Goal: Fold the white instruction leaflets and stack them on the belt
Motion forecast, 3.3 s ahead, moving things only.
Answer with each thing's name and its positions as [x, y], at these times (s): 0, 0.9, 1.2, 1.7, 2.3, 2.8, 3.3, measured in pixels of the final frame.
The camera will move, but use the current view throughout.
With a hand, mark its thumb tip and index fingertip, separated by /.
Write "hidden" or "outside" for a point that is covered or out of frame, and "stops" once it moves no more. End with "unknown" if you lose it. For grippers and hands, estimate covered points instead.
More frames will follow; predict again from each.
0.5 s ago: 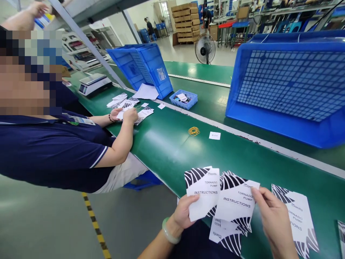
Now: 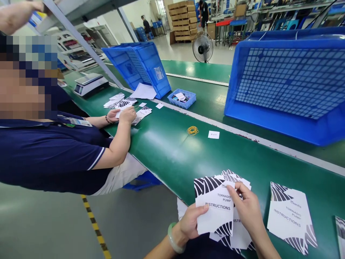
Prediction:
bunch of white instruction leaflets: [213, 206] [215, 205] [218, 211] [219, 207] [208, 193] [195, 187] [223, 194]
white instruction leaflet: [216, 204] [223, 206] [224, 213] [226, 210] [214, 195] hidden hidden
left hand: [210, 207]/[219, 200] [207, 206]/[216, 197] [207, 218]/[222, 199] [211, 203]/[216, 194] [199, 192]/[203, 184] [191, 182]/[196, 179] [197, 187]/[208, 191]
right hand: [229, 187]/[232, 196] [238, 187]/[238, 196] [235, 187]/[236, 196] [237, 186]/[234, 191] [232, 186]/[228, 183] [243, 184]/[246, 176] [237, 189]/[236, 194]

